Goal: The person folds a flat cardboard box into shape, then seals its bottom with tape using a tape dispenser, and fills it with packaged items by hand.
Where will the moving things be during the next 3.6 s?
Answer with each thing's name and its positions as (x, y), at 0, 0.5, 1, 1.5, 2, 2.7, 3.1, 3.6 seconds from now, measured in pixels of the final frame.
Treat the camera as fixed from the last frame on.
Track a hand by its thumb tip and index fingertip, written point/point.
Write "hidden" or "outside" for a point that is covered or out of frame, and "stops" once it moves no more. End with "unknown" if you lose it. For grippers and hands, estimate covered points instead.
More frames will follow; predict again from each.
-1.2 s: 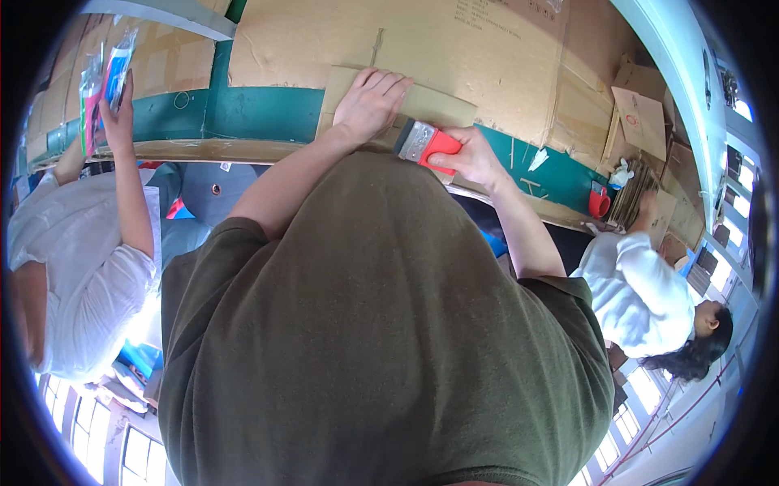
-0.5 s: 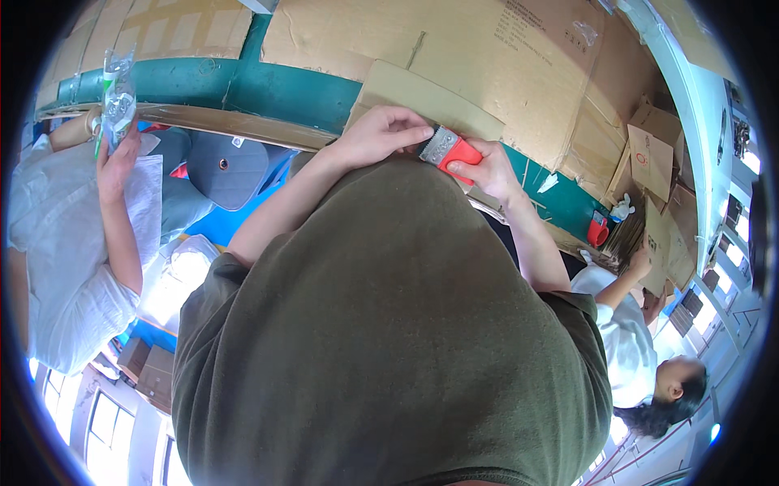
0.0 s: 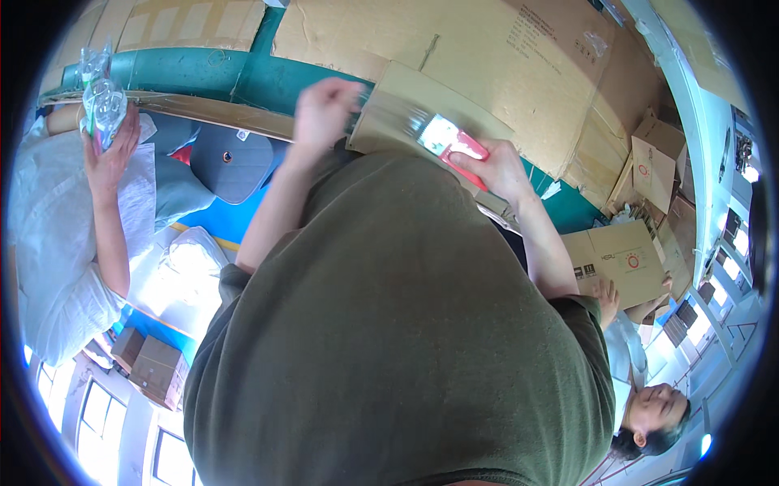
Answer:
red tape dispenser: (454, 147) (450, 151) (452, 150) (456, 153) (532, 187) (511, 176) (532, 153) (536, 153)
small brown cardboard box: (428, 128) (429, 132) (433, 130) (432, 133) (436, 135) (442, 135) (449, 140) (444, 125)
left hand: (361, 89)/(361, 97) (364, 89)/(365, 97) (366, 84)/(366, 78) (466, 98)/(463, 100) (463, 95)/(461, 99) (469, 92)/(464, 96) (467, 150)/(476, 105) (401, 94)/(387, 64)
right hand: (451, 156)/(463, 156) (448, 163)/(466, 164) (448, 161)/(465, 161) (458, 169)/(472, 167) (525, 196)/(534, 195) (507, 177)/(518, 181) (518, 152)/(533, 151) (489, 137)/(515, 125)

